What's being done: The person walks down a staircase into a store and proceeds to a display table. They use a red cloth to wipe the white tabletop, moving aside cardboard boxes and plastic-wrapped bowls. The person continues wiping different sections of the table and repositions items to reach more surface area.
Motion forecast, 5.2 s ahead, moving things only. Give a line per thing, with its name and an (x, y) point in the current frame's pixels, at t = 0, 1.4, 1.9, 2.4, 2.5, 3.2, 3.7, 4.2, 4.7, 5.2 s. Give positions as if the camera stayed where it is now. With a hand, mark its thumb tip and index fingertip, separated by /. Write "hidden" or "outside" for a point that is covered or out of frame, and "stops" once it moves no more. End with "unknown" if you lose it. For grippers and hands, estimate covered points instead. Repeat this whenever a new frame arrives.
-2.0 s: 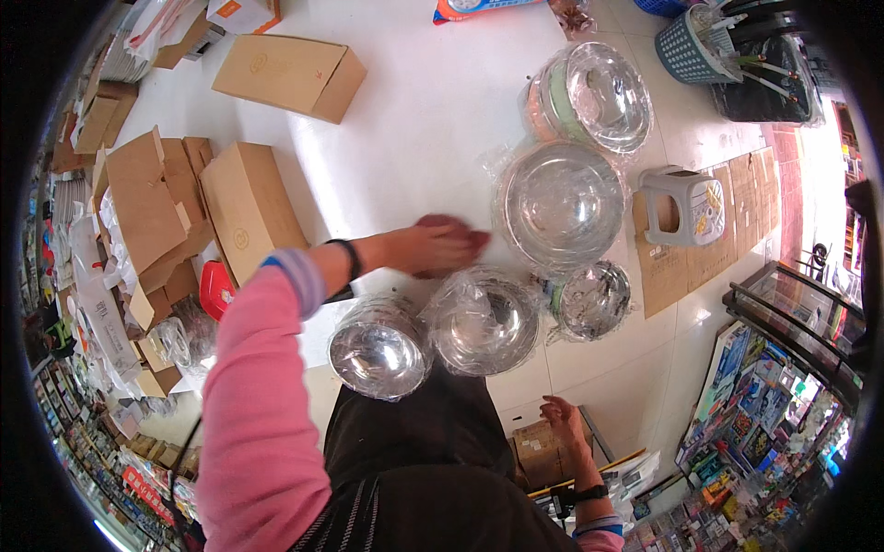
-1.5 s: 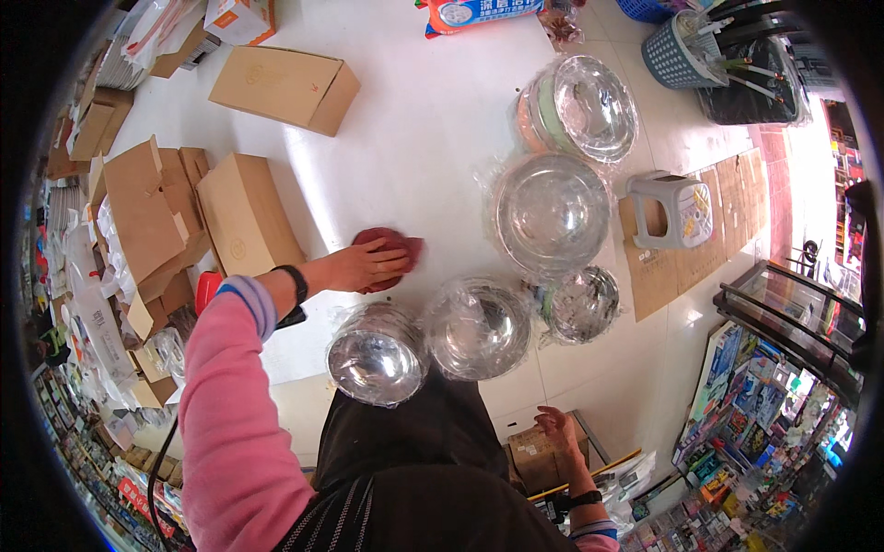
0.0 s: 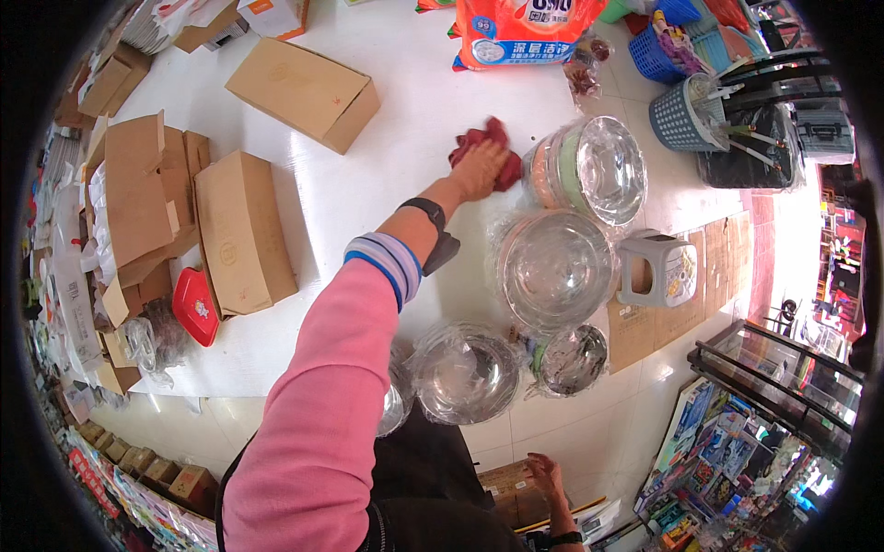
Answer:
dark red cloth: (486, 155) (280, 342) (308, 317) (358, 293) (421, 272) (387, 249) (327, 287) (263, 343) (270, 336) (268, 343)
left hand: (488, 183)/(504, 156) (284, 356)/(285, 341) (306, 329)/(307, 312) (348, 306)/(362, 287) (403, 298)/(424, 279) (379, 274)/(403, 241) (323, 318)/(331, 273) (275, 359)/(254, 328) (276, 335)/(260, 317) (281, 341)/(258, 318)
right hand: (529, 462)/(528, 454) (529, 437)/(527, 428) (526, 433)/(523, 423) (529, 433)/(525, 423) (530, 434)/(526, 424) (524, 450)/(522, 442) (544, 438)/(542, 429) (598, 422)/(595, 415) (526, 216)/(539, 177) (324, 130)/(339, 66)

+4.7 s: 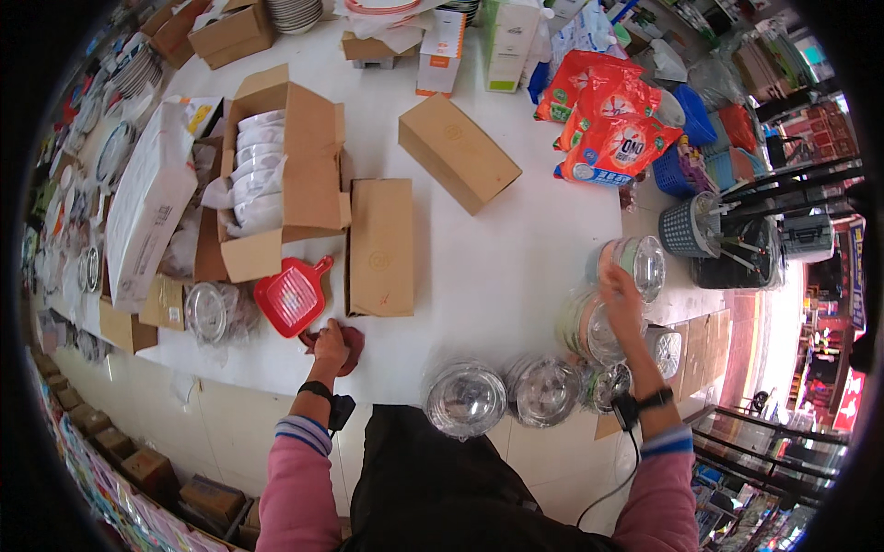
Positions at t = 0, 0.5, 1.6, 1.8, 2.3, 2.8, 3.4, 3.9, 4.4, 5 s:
closed brown cardboard box: (457, 152) (454, 151) (476, 187) (492, 205) (514, 222) (526, 246) (523, 247) (524, 246) (522, 245) (511, 245)
right hand: (602, 290)/(612, 268) (465, 192)/(486, 146) (500, 203)/(507, 190) (526, 217)/(518, 215) (554, 232)/(545, 230) (526, 279)/(561, 245) (512, 271)/(549, 237) (510, 268)/(553, 237) (512, 271)/(550, 236) (382, 264)/(416, 216)

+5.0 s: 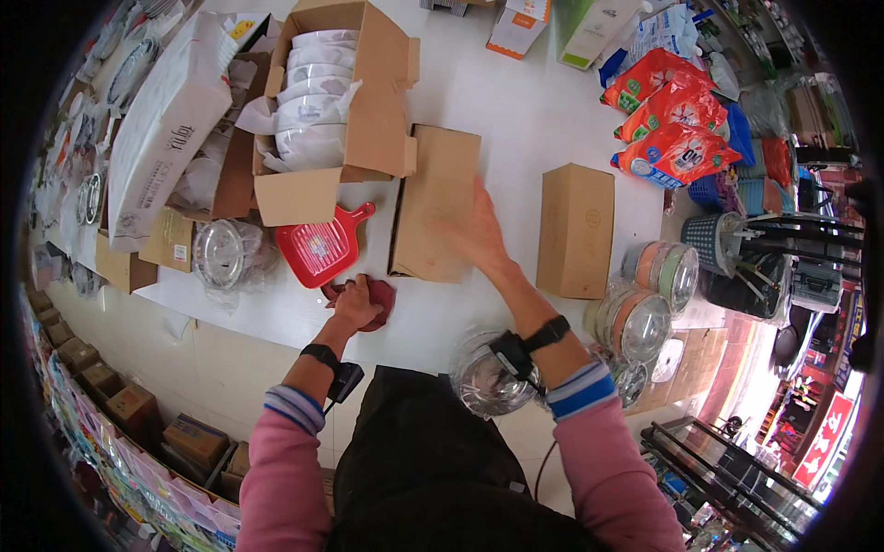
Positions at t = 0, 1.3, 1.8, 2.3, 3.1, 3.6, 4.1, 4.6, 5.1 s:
brown cardboard box with loose flap: (435, 203) (520, 227) (531, 224) (537, 224) (540, 214) (536, 212) (532, 213) (537, 209) (539, 197)
left hand: (378, 310)/(362, 279) (495, 227)/(477, 203) (506, 214)/(485, 186) (497, 301)/(500, 237) (515, 250)/(494, 193) (523, 230)/(497, 191) (520, 234)/(487, 191) (523, 238)/(495, 191) (523, 222)/(500, 175)
right hand: (435, 223)/(479, 177) (562, 261)/(592, 242) (564, 258)/(589, 238) (567, 261)/(592, 237) (570, 260)/(594, 234) (569, 261)/(592, 237) (567, 260)/(588, 236) (575, 258)/(591, 237) (573, 239)/(597, 220)

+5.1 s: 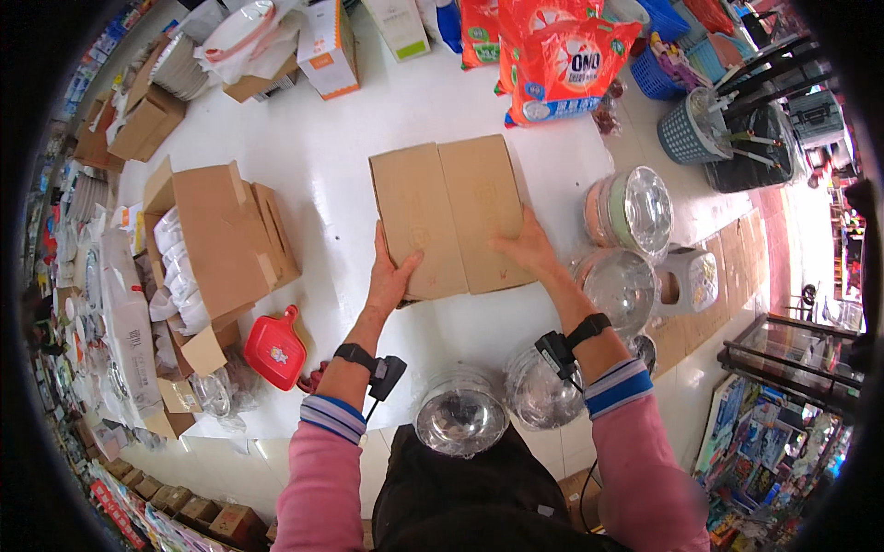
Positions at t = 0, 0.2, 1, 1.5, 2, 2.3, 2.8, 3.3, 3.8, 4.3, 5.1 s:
white and orange carton: (329, 48) (329, 48) (329, 48) (328, 36) (339, 35) (338, 30) (345, 31) (336, 39) (331, 46) (369, 78) (375, 94)
left hand: (420, 254)/(380, 220) (418, 255)/(378, 221) (371, 166)/(333, 145) (342, 64)/(309, 51) (342, 66)/(314, 46) (370, 64)/(364, 26) (364, 44)/(340, 38) (359, 46)/(349, 34) (349, 55)/(341, 47) (393, 119)/(384, 97) (405, 149)/(388, 116)
right hand: (492, 237)/(513, 200) (468, 238)/(495, 191) (454, 237)/(492, 193) stops

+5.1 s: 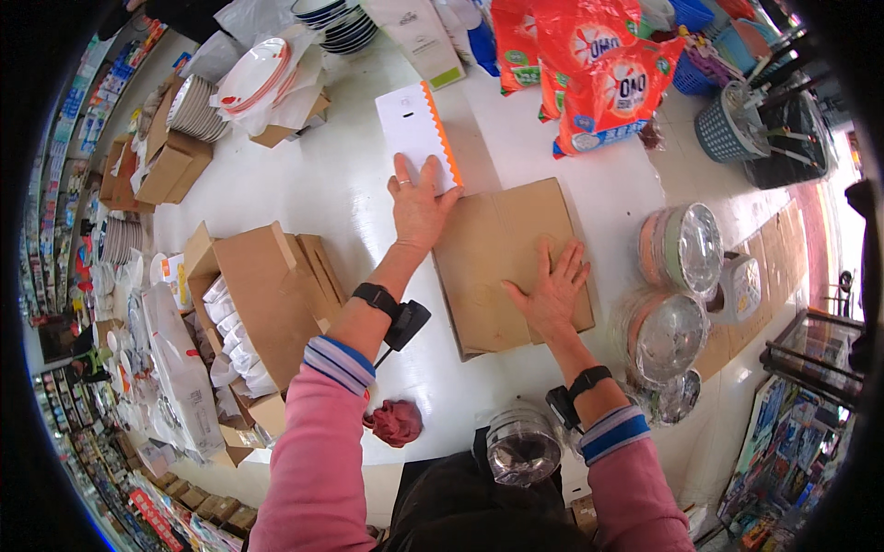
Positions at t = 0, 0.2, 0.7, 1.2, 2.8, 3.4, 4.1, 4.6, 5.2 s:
white and orange carton: (418, 139) (435, 135) (490, 124) (496, 122) (495, 125) (499, 141) stops
wrapped stack of large steel bowls: (664, 335) (664, 335) (664, 335) (664, 335) (664, 335) (664, 335) (660, 333) (647, 337) (643, 340)
left hand: (456, 193)/(434, 159) (466, 191)/(449, 155) (508, 181)/(505, 151) (525, 178)/(519, 148) (500, 192)/(504, 157) (468, 255)/(454, 215) (616, 315)/(607, 310) (599, 322)/(598, 316) (555, 287)/(545, 264)
right hand: (509, 285)/(547, 241) (509, 285)/(547, 240) (507, 286)/(547, 240) (508, 286)/(546, 240) (542, 233)/(563, 204) (708, 275)/(719, 266) (677, 317)/(664, 308) (661, 321)/(650, 305) (707, 249)/(685, 244)

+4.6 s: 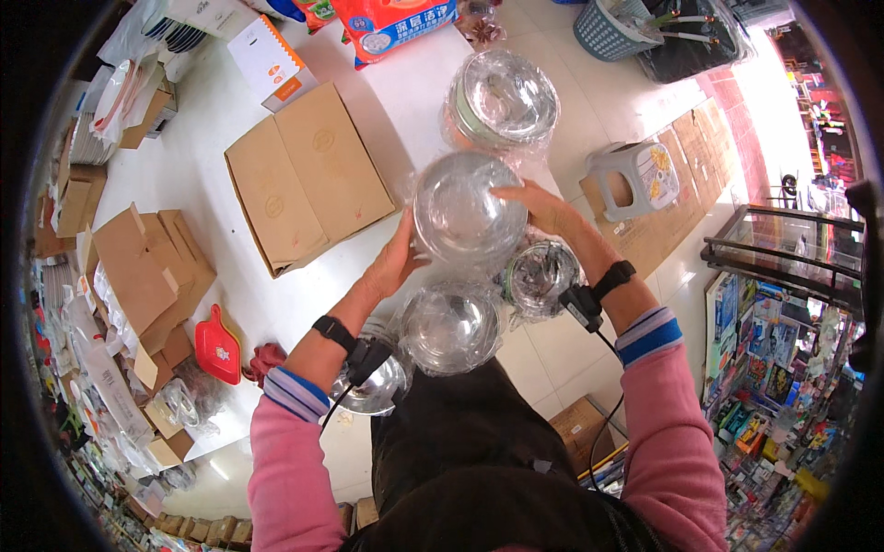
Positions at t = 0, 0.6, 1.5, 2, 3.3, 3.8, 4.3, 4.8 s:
wrapped stack of green and pink steel bowls: (503, 101) (501, 102) (442, 111) (419, 115) stops
wrapped stack of shiny steel bowls: (370, 374) (370, 374) (370, 374) (370, 374) (367, 367) (351, 328) (352, 284) (363, 279)
left hand: (405, 205)/(426, 207) (344, 180)/(331, 161) (353, 185)/(338, 163) (355, 184)/(339, 160) (347, 366)/(324, 336) (331, 334)/(324, 311) (330, 287)/(327, 265) (340, 284)/(329, 261)
right hand: (491, 189)/(489, 182) (549, 106)/(529, 113) (483, 109)/(476, 110) (459, 93)/(465, 82) (588, 239)/(585, 226) (580, 257)/(576, 243) (576, 264)/(570, 246) (574, 268)/(570, 246)

